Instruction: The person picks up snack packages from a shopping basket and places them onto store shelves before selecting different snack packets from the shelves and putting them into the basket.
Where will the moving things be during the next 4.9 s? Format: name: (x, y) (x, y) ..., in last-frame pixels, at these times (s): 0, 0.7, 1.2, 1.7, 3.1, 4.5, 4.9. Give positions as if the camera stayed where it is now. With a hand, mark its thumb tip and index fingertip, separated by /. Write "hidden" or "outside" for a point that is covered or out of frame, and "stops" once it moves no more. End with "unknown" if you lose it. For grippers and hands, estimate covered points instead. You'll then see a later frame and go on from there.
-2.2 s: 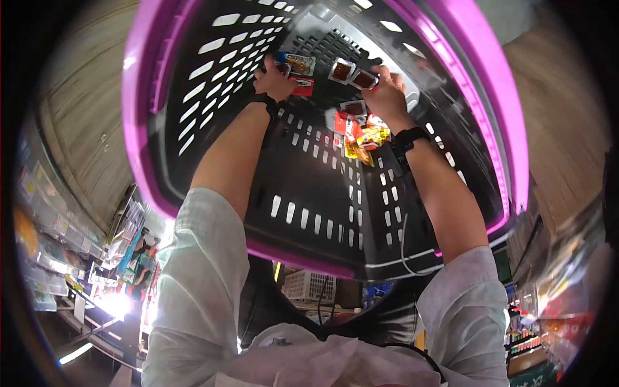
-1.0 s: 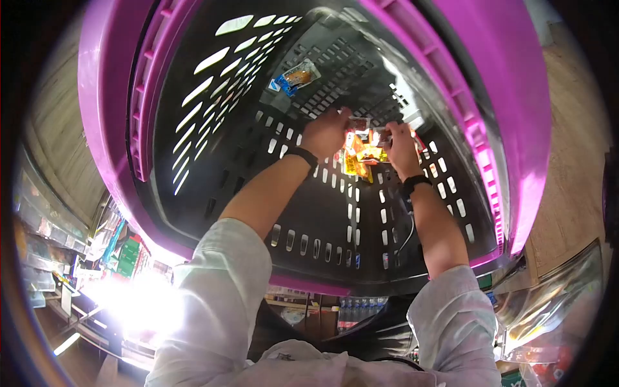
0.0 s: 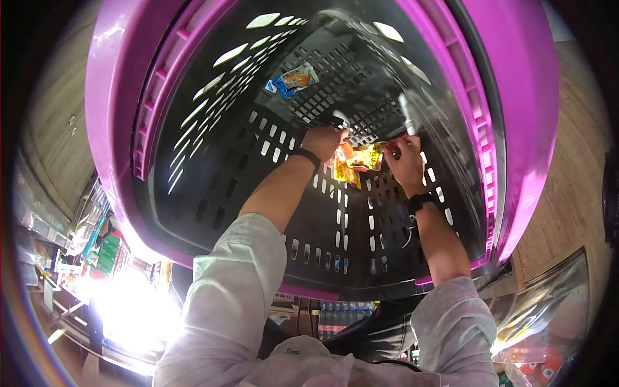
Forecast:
bunch of red snack packets: (341, 145) (349, 145) (346, 166) outside outside outside outside
small stack of red snack packets: (392, 149) (390, 155) (411, 180) outside outside outside outside
left hand: (341, 142)/(341, 136) (350, 151)/(348, 143) (344, 173)/(340, 155) outside outside outside outside
right hand: (386, 152)/(391, 144) (387, 161)/(394, 156) (406, 192)/(412, 188) outside outside outside outside

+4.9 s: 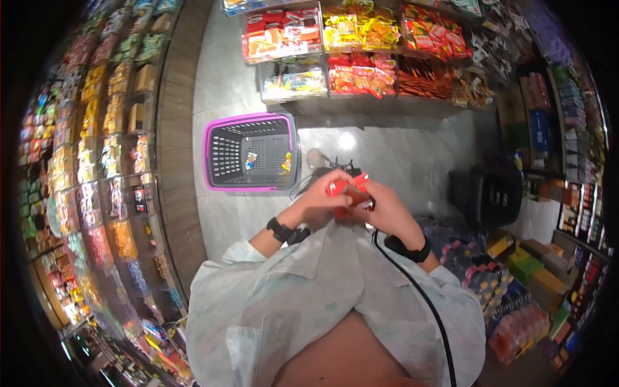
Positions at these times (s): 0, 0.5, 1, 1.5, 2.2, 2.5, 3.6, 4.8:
bunch of red snack packets: (346, 193) (323, 139) (339, 129) (353, 138) (265, 130) (255, 128) (235, 86) (261, 126)
small stack of red snack packets: (359, 194) (336, 144) hidden hidden hidden hidden hidden hidden
red snack packet: hidden hidden (384, 116) (383, 115) (280, 106) (266, 105) (251, 32) hidden
left hand: (349, 200)/(352, 185) (321, 140)/(327, 134) (328, 127)/(336, 118) (347, 134)/(350, 129) (259, 132)/(264, 121) (249, 130)/(252, 118) (230, 91)/(226, 89) (261, 122)/(263, 117)
right hand: (352, 210)/(356, 190) (321, 149)/(334, 132) (387, 103)/(382, 94) (389, 122)/(386, 113) (288, 113)/(280, 92) (272, 114)/(267, 96) (256, 34)/(254, 30) (253, 88)/(252, 90)

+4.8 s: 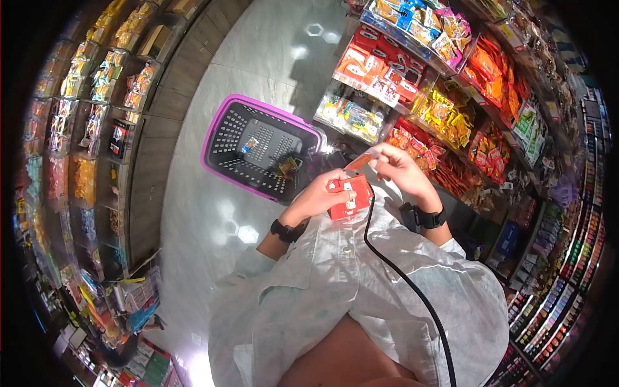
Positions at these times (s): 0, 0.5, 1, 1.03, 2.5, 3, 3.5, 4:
bunch of red snack packets: (348, 196) (347, 159) (350, 143) (350, 143) (327, 182) (341, 210) (358, 218) (415, 206)
red snack packet: (361, 162) (385, 81) (368, 70) (367, 70) (363, 78) hidden hidden hidden
red snack packet: hidden hidden hidden hidden hidden (355, 188) (388, 189) (439, 183)
left hand: (353, 195)/(353, 185) (348, 154)/(343, 153) (350, 137)/(345, 139) (350, 136)/(345, 138) (327, 179)/(323, 179) (344, 210)/(340, 202) (363, 216)/(359, 212) (421, 205)/(419, 185)
right hand: (372, 163)/(366, 160) (390, 87)/(391, 74) (369, 76)/(368, 66) (371, 77)/(370, 67) (368, 88)/(365, 86) (358, 205)/(352, 194) (398, 184)/(395, 182) (445, 185)/(444, 171)

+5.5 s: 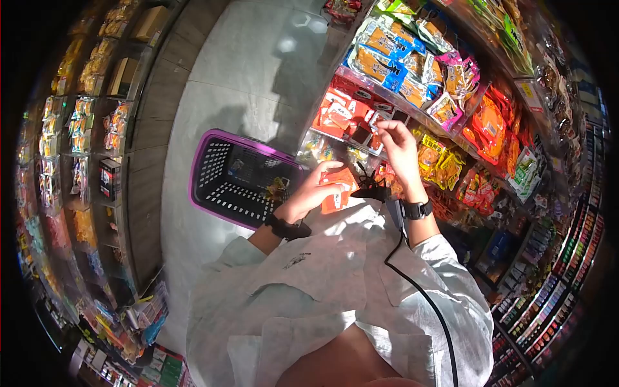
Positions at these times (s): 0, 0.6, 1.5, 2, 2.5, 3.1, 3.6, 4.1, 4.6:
bunch of red snack packets: (338, 190) (372, 195) (428, 227) (365, 190) (341, 180) (390, 212) (416, 230) (381, 203) (327, 166)
red snack packet: hidden (385, 179) (439, 206) (388, 136) hidden hidden hidden hidden hidden
red snack packet: hidden hidden hidden hidden hidden (413, 195) (429, 217) (398, 177) (351, 148)
left hand: (343, 188)/(343, 166) (374, 189)/(378, 174) (436, 226)/(436, 208) (369, 185)/(371, 167) (338, 172)/(342, 159) (400, 206)/(399, 193) (427, 222)/(424, 215) (394, 196)/(398, 182) (333, 150)/(334, 134)
right hand: (380, 131)/(379, 126) (393, 183)/(392, 177) (442, 208)/(446, 193) (400, 143)/(400, 133) (364, 165)/(362, 156) (421, 197)/(418, 192) (432, 221)/(432, 219) (409, 182)/(407, 182) (377, 158)/(374, 151)

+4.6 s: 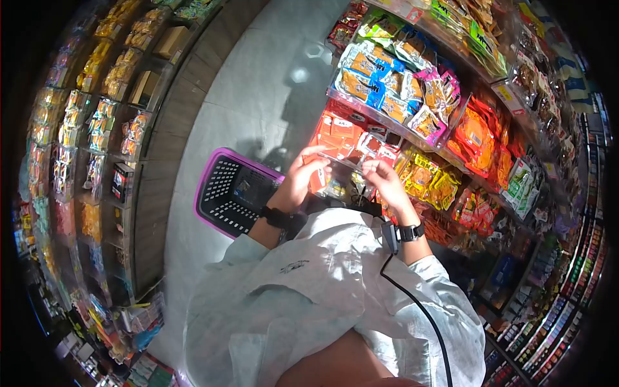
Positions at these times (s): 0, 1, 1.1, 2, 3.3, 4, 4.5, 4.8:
bunch of red snack packets: (317, 178) (414, 240) (418, 243) (361, 191) (420, 242) (399, 207) (406, 217) (410, 222)
red snack packet: hidden (427, 232) (431, 234) (376, 166) hidden hidden hidden hidden
red snack packet: hidden hidden hidden hidden (430, 228) (405, 200) (334, 153) hidden
left hand: (323, 163)/(325, 150) (422, 239)/(422, 231) (425, 237)/(425, 229) (368, 181)/(370, 173) (424, 236)/(423, 234) (399, 201)/(400, 198) (342, 169)/(340, 159) (376, 201)/(379, 188)
right hand: (365, 173)/(363, 167) (428, 234)/(431, 220) (430, 237)/(435, 221) (387, 173)/(391, 163) (436, 224)/(437, 216) (404, 209)/(404, 199) (375, 195)/(371, 187) (387, 206)/(385, 198)

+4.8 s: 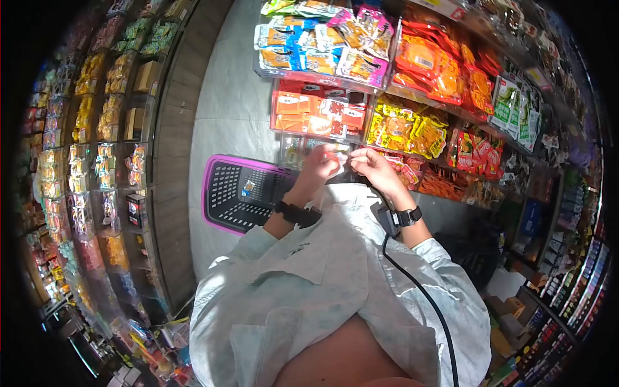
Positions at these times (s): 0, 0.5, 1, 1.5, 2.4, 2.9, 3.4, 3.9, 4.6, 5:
bunch of red snack packets: (384, 175) (395, 183) (404, 175) (336, 157) (331, 146) (354, 149) (348, 139) (321, 107) hidden hidden
red snack packet: hidden hidden (415, 175) (359, 140) hidden hidden hidden hidden hidden hidden
left hand: (337, 160)/(339, 147) (392, 177)/(389, 175) (410, 177)/(405, 162) (342, 156)/(343, 151) (331, 143)/(335, 136) (348, 148)/(346, 146) (339, 148)/(341, 138) (319, 110)/(319, 100) (304, 173)/(301, 164) (319, 226)/(316, 222)
right hand: (353, 164)/(351, 156) (400, 186)/(399, 177) (423, 180)/(422, 166) (361, 147)/(370, 134) (347, 150)/(346, 142) (361, 157)/(361, 152) (359, 142)/(360, 138) (329, 131)/(331, 130) (345, 165)/(342, 160) (388, 200)/(383, 196)

